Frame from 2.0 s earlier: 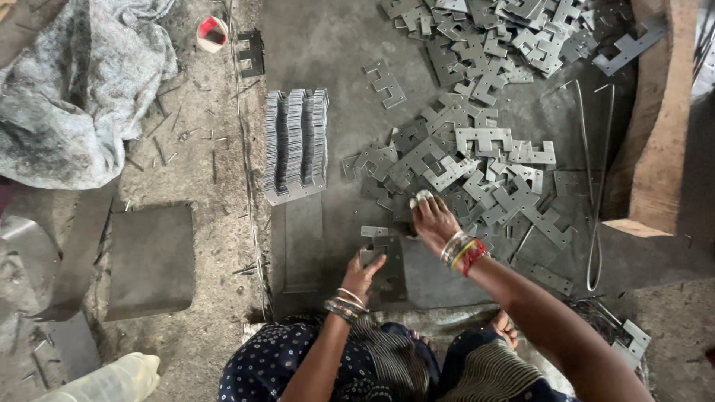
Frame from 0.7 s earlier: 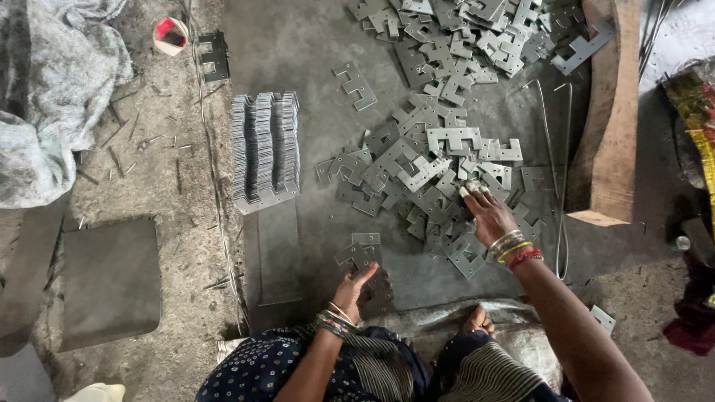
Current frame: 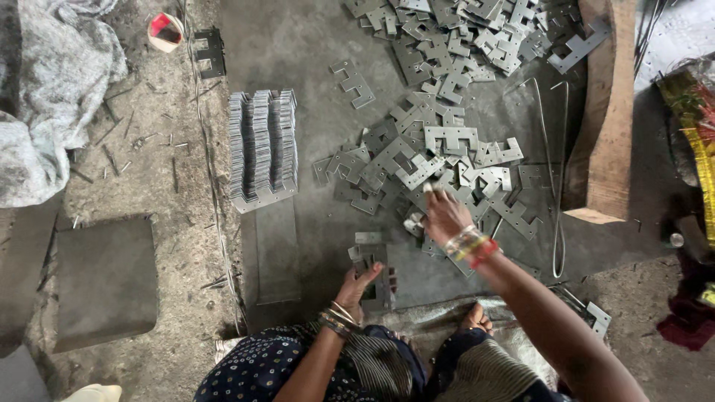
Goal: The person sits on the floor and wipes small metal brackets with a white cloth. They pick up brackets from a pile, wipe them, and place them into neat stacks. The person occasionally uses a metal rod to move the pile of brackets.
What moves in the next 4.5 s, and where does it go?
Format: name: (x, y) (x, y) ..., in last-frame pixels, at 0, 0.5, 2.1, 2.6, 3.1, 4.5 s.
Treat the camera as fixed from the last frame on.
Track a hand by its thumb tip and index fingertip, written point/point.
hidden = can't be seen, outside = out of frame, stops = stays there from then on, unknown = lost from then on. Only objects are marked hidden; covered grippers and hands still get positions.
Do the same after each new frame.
bunch of E-shaped metal brackets: (372, 270) (368, 267) (349, 256) (345, 271) (349, 258) (379, 267)
left hand: (377, 264)/(371, 265) (361, 255)/(378, 259) (362, 263)/(363, 254) (356, 264)/(352, 250) (357, 259)/(361, 254) (367, 255)/(373, 252)
right hand: (420, 218)/(425, 193) (427, 250)/(417, 235) (440, 233)/(433, 233) (345, 215)/(337, 203) (473, 201)/(462, 204) (474, 226)/(467, 208)

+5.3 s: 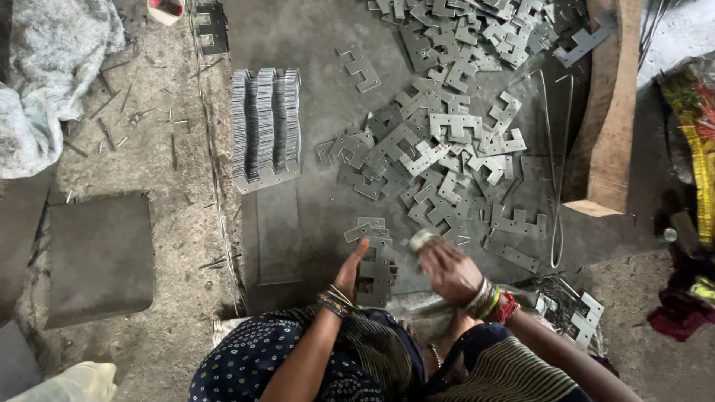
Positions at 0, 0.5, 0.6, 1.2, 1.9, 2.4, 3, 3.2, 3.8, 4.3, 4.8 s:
bunch of E-shaped metal brackets: (372, 260) (370, 261) (371, 259) (368, 274) (368, 271) (372, 257) (377, 250) (380, 256) (380, 258) (384, 260) (384, 255)
left hand: (364, 243)/(384, 259) (364, 251)/(376, 253) (365, 252)/(374, 250) (357, 265)/(374, 268) (370, 260)/(373, 263) (356, 236)/(365, 242) (360, 231)/(388, 242) (373, 239)/(391, 248) (379, 246)/(393, 248) (378, 243)/(393, 247) (382, 244)/(398, 250)
right hand: (428, 253)/(424, 241) (440, 232)/(453, 208) (440, 235)/(447, 215) (486, 158)/(491, 128) (455, 147)/(462, 126) (441, 204)/(437, 189) (428, 255)/(429, 228) (449, 262)/(435, 240) (457, 265)/(443, 239) (482, 236)/(462, 230) (464, 238)/(461, 220)

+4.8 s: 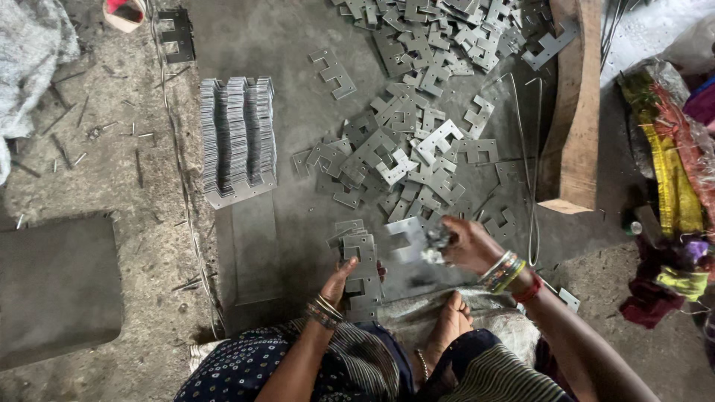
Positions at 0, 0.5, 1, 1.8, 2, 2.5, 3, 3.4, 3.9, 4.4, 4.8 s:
bunch of E-shaped metal brackets: (360, 270) (354, 271) (357, 271) (342, 276) (344, 274) (342, 279) (339, 277) (339, 273) (343, 273) (338, 272) (328, 277)
left hand: (357, 260)/(374, 264) (349, 258)/(360, 260) (350, 252)/(372, 259) (332, 267)/(352, 270) (330, 270)/(350, 274) (330, 268)/(357, 266) (325, 262)/(334, 260) (329, 268)/(346, 268) (332, 262)/(341, 264) (319, 260)/(340, 261) (315, 264)/(333, 264)
right hand: (437, 248)/(434, 230) (437, 233)/(436, 220) (499, 235)/(484, 217) (420, 195)/(420, 168) (421, 204)/(416, 191) (412, 250)/(415, 219) (404, 269)/(404, 241) (409, 250)/(416, 234) (423, 254)/(397, 243) (402, 244)/(398, 226) (396, 222)/(408, 208)

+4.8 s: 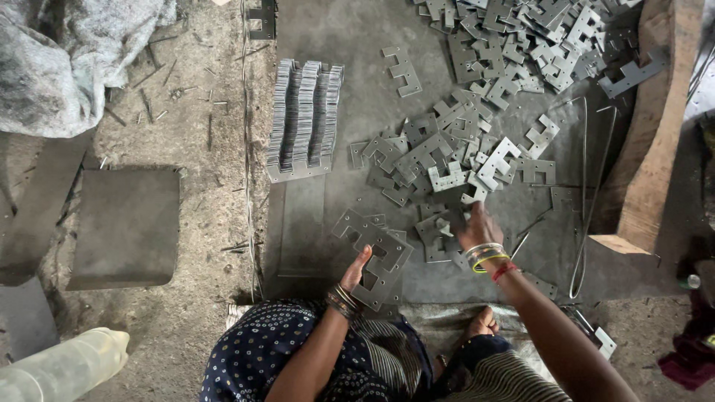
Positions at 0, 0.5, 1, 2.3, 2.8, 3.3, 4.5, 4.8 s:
bunch of E-shaped metal brackets: (377, 262) (378, 266) (366, 254) (407, 254) (401, 245) (378, 234) (385, 250) (368, 240)
left hand: (366, 247)/(383, 251) (364, 248)/(382, 249) (376, 254)/(384, 246) (376, 267)/(389, 231) (380, 256)/(391, 227) (328, 222)/(347, 200) (366, 278)/(363, 218) (345, 253)/(357, 206)
right hand: (454, 222)/(469, 210) (420, 263)/(413, 256) (420, 258)/(411, 238) (429, 270)/(433, 265) (398, 263)/(409, 221) (391, 257)/(402, 211) (393, 268)/(405, 228) (389, 257)/(384, 224)

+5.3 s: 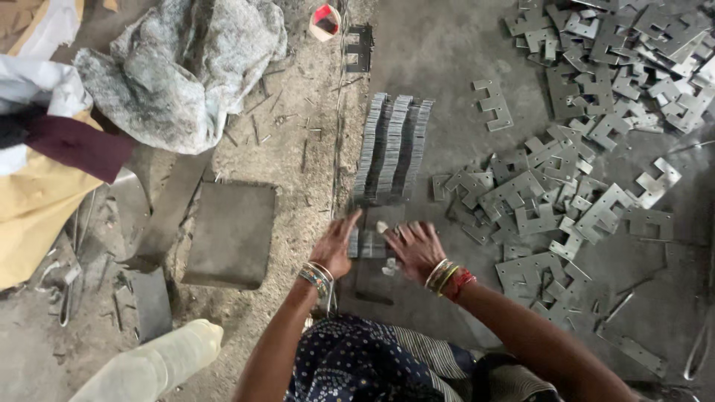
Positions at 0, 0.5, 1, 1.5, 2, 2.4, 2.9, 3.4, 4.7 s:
bunch of E-shaped metal brackets: (372, 238) (384, 202) (389, 207) stops
bunch of E-shaped metal brackets: hidden hidden hidden hidden hidden (473, 230) (474, 269) (483, 297) (470, 282)
left hand: (344, 256)/(359, 205) (375, 227)/(356, 176) (400, 244)/(371, 203) (473, 251)/(477, 225) (476, 212)/(483, 203) (470, 236)/(465, 228) (459, 246)/(463, 273) (455, 261)/(479, 278) (461, 265)/(455, 257)
right hand: (392, 268)/(383, 222) (398, 246)/(420, 203) (509, 214)/(516, 178) (582, 256)/(591, 234) (558, 265)/(534, 246) (571, 270)/(565, 266) (507, 303)/(514, 279) (545, 289)/(538, 270) (578, 243)/(586, 240)

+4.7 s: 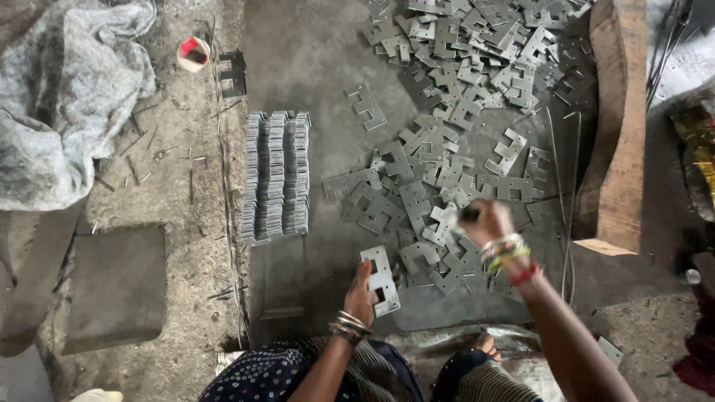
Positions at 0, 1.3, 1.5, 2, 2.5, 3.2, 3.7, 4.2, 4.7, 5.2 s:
left hand: (366, 267)/(365, 260) (346, 257)/(377, 267) (343, 262)/(375, 266) (335, 262)/(375, 263) (330, 265)/(371, 261) (338, 265)/(362, 264) (342, 260)/(390, 264) (339, 264)/(382, 268) (346, 263)/(365, 263) (335, 266)/(346, 273)
right hand: (463, 222)/(469, 217) (440, 219)/(463, 203) (448, 211)/(459, 206) (423, 219)/(437, 195) (419, 248)/(417, 232) (464, 265)/(447, 251) (454, 262)/(454, 239) (487, 250)/(473, 241) (426, 256)/(445, 233) (393, 242)/(404, 221)

